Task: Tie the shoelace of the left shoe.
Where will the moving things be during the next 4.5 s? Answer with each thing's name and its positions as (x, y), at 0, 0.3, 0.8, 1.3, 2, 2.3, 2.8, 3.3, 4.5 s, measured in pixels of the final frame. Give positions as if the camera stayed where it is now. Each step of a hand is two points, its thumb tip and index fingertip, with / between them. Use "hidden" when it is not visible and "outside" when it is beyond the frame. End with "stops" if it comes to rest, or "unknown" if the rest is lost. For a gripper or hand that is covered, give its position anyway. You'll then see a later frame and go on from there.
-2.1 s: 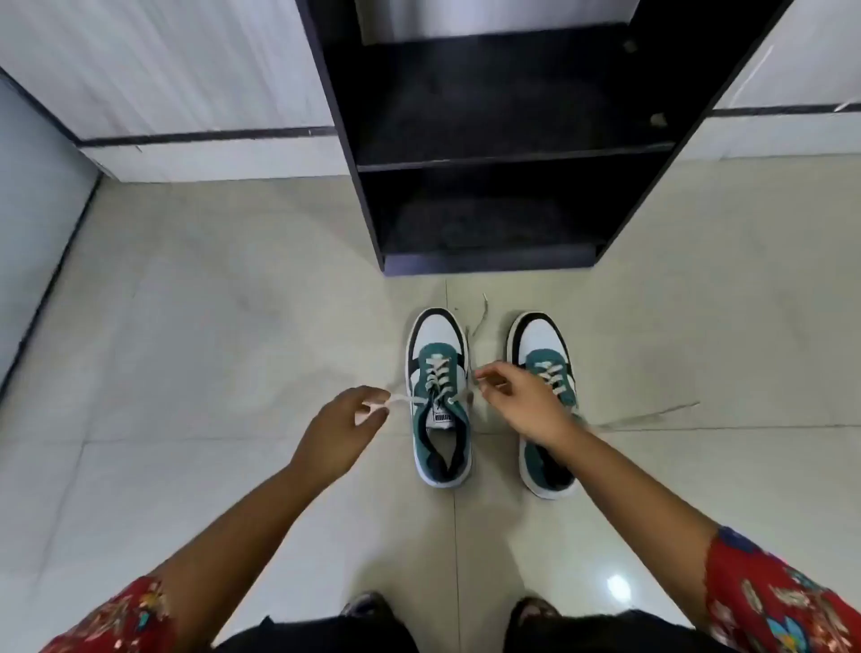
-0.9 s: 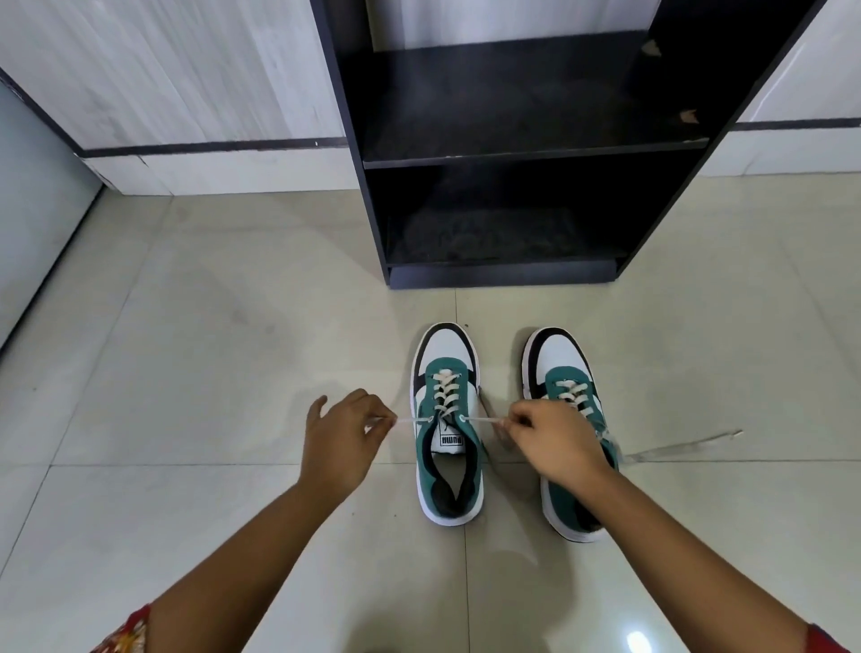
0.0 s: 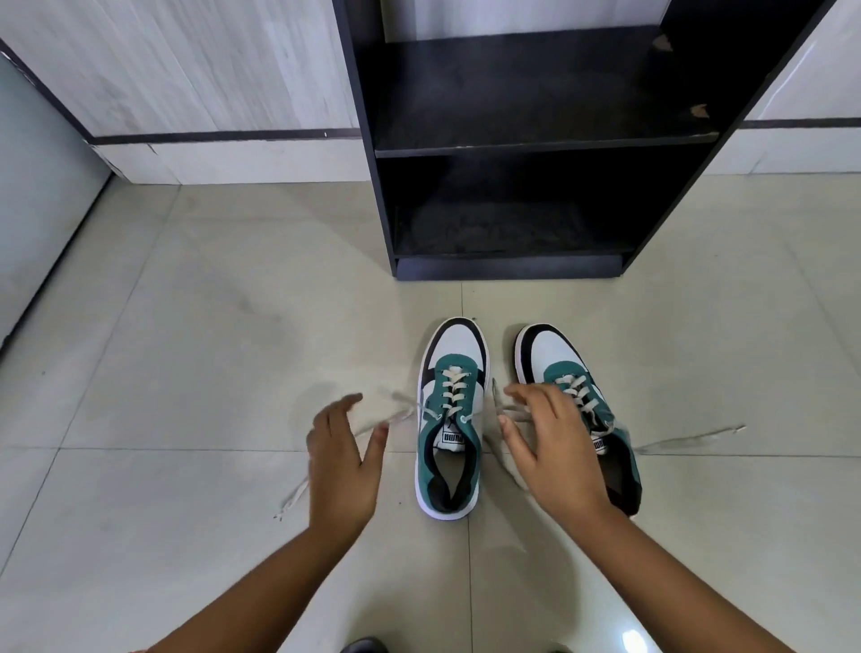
left hand: (380, 424)/(368, 405) (421, 399)/(440, 412) (405, 314)/(438, 324) (414, 326)/(403, 360) (415, 344)/(406, 377) (380, 347)/(349, 380) (408, 409)/(419, 396) (392, 415)/(396, 415) (410, 420)/(418, 432)
right hand: (503, 413)/(502, 395) (478, 407)/(466, 404) (483, 319)/(455, 326) (445, 365)/(449, 367) (467, 385)/(481, 394) (512, 324)/(512, 365) (511, 413)/(525, 393) (519, 418)/(528, 426) (490, 430)/(494, 440)

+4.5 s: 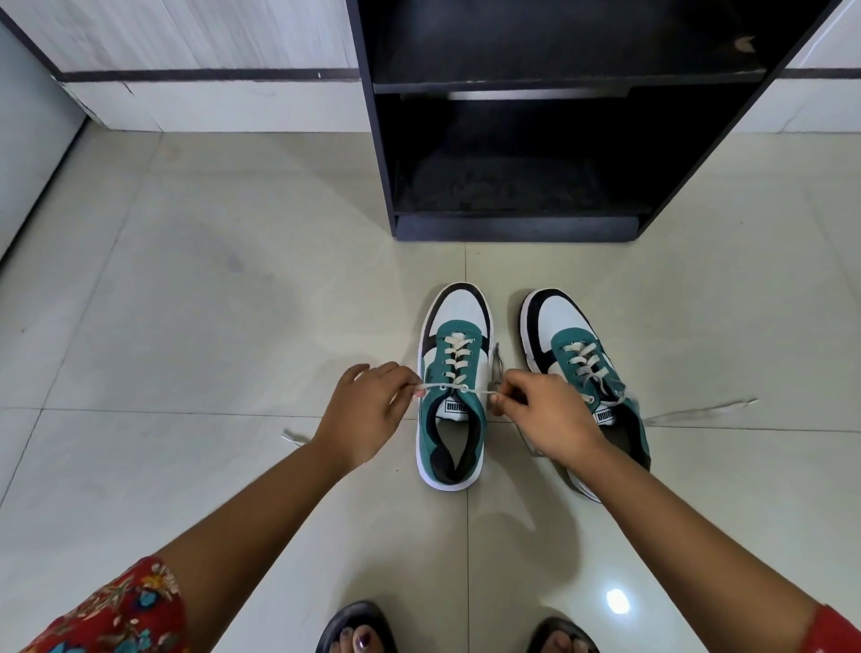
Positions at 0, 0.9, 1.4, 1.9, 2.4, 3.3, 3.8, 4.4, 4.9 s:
left hand: (409, 385)/(417, 398) (454, 359)/(460, 347) (452, 349)/(454, 356) (446, 362)/(457, 361) (447, 378)/(436, 365) (414, 368)/(419, 379) (423, 366)/(413, 384) (397, 380)/(385, 381) (450, 427)/(427, 387)
right hand: (494, 397)/(498, 408) (475, 357)/(481, 350) (473, 362)/(467, 357) (467, 357)/(464, 358) (469, 342)/(472, 375) (510, 380)/(489, 379) (512, 374)/(513, 384) (518, 378)/(515, 384) (446, 443)/(473, 376)

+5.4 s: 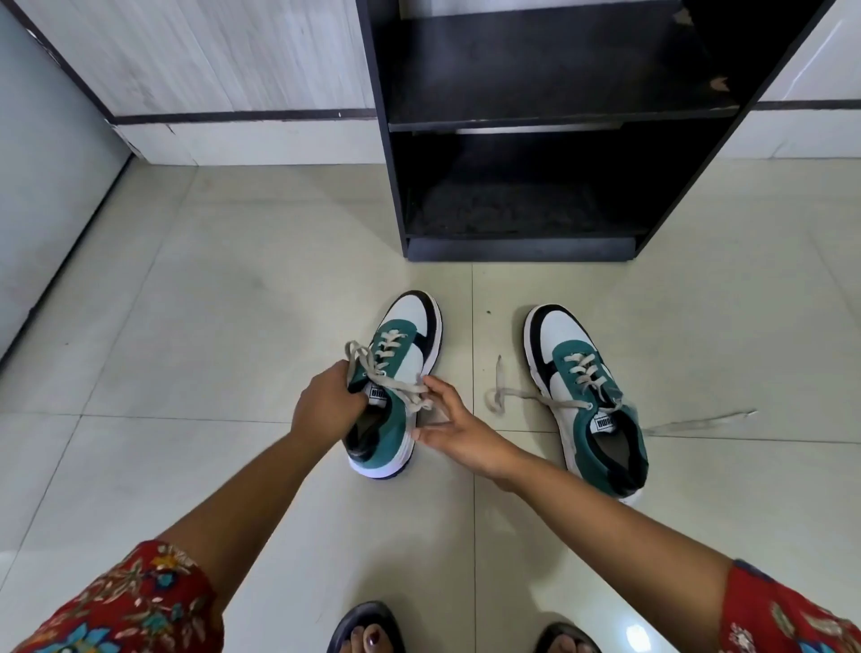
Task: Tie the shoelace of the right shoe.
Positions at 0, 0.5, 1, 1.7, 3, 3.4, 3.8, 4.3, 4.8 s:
teal, white and black sneaker: (587, 401) (586, 404) (548, 401) stops
left hand: (367, 390)/(359, 385) (465, 389)/(474, 350) (516, 404)/(533, 366) (495, 377)/(472, 379) (492, 379)/(484, 387) (486, 383)/(481, 387) (536, 369)/(524, 396) (532, 376)/(540, 382) (505, 377)/(525, 374)
right hand: (409, 435)/(418, 378) (595, 412)/(608, 363) (561, 436)/(571, 379) (602, 418)/(621, 444) (621, 418)/(624, 429) (620, 417)/(623, 425) (587, 385)/(583, 440) (573, 411)/(577, 437) (588, 402)/(596, 404)

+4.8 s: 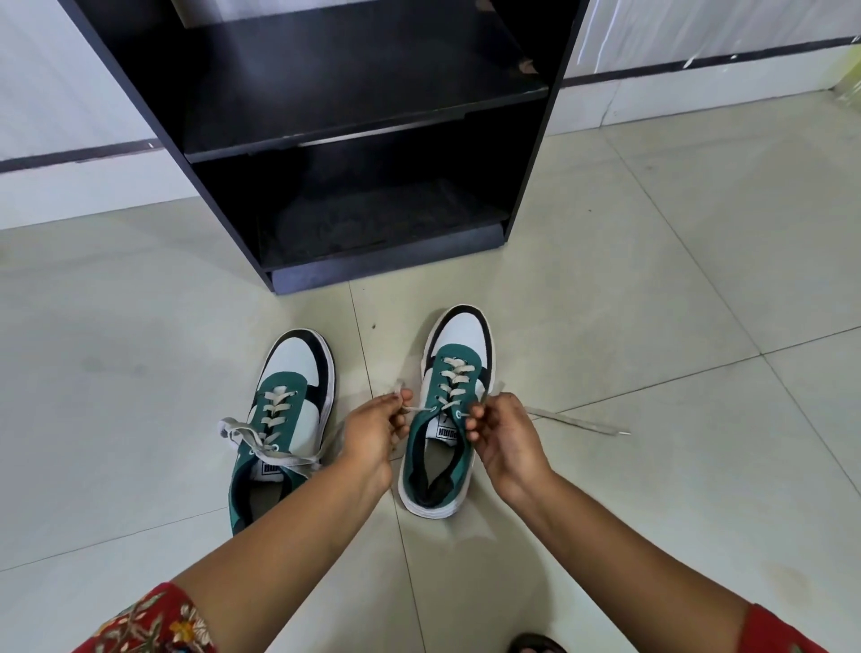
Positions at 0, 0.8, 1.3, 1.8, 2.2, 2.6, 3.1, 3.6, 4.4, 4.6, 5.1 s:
left hand: (399, 402)/(417, 393) (435, 372)/(438, 372) (430, 382)/(423, 381) (353, 387)/(340, 410) (421, 412)/(431, 396) (414, 413)/(410, 415) (404, 416)/(405, 417) (392, 391)/(405, 407) (445, 384)/(447, 358) (440, 382)/(446, 384) (428, 392)/(448, 393)
right hand: (484, 405)/(490, 407) (452, 408)/(461, 404) (448, 397)/(449, 401) (533, 383)/(565, 402) (465, 418)/(470, 409) (485, 420)/(498, 427) (498, 423)/(499, 431) (490, 392)/(482, 415) (462, 389)/(463, 377) (457, 387)/(453, 378) (457, 386)/(445, 384)

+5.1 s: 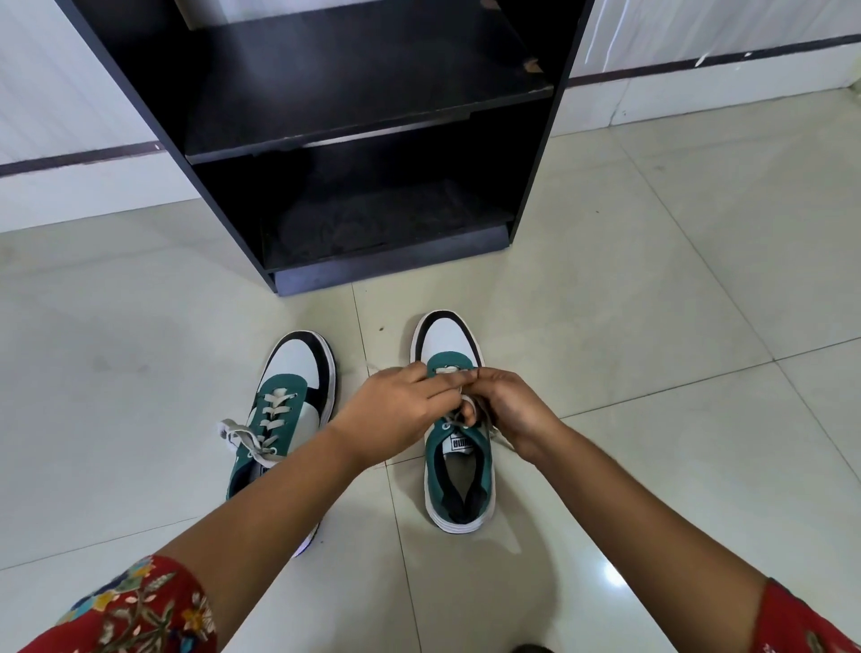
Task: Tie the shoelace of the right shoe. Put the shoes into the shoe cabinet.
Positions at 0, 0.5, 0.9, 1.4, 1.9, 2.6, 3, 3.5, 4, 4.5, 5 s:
teal, white and black sneaker: (278, 431) (278, 431) (278, 431) (278, 431) (278, 431) (278, 431) (287, 447) (330, 390) outside outside outside
teal, white and black sneaker: (453, 421) (452, 425) (454, 426) (454, 426) (453, 426) (450, 430) (446, 426) (441, 376) outside outside outside
left hand: (428, 397)/(449, 398) (436, 402)/(429, 395) (441, 408)/(431, 401) (399, 391)/(406, 398) (405, 401)/(390, 416) (323, 488)/(305, 447) (300, 553)/(284, 531) (350, 507)/(299, 518) unknown
right hand: (458, 390)/(445, 389) (471, 372)/(465, 406) (446, 413)/(461, 427) (514, 409)/(516, 416) (513, 421)/(527, 427) (459, 539)/(460, 469) (436, 521)/(447, 477) (446, 478)/(475, 466) outside outside outside

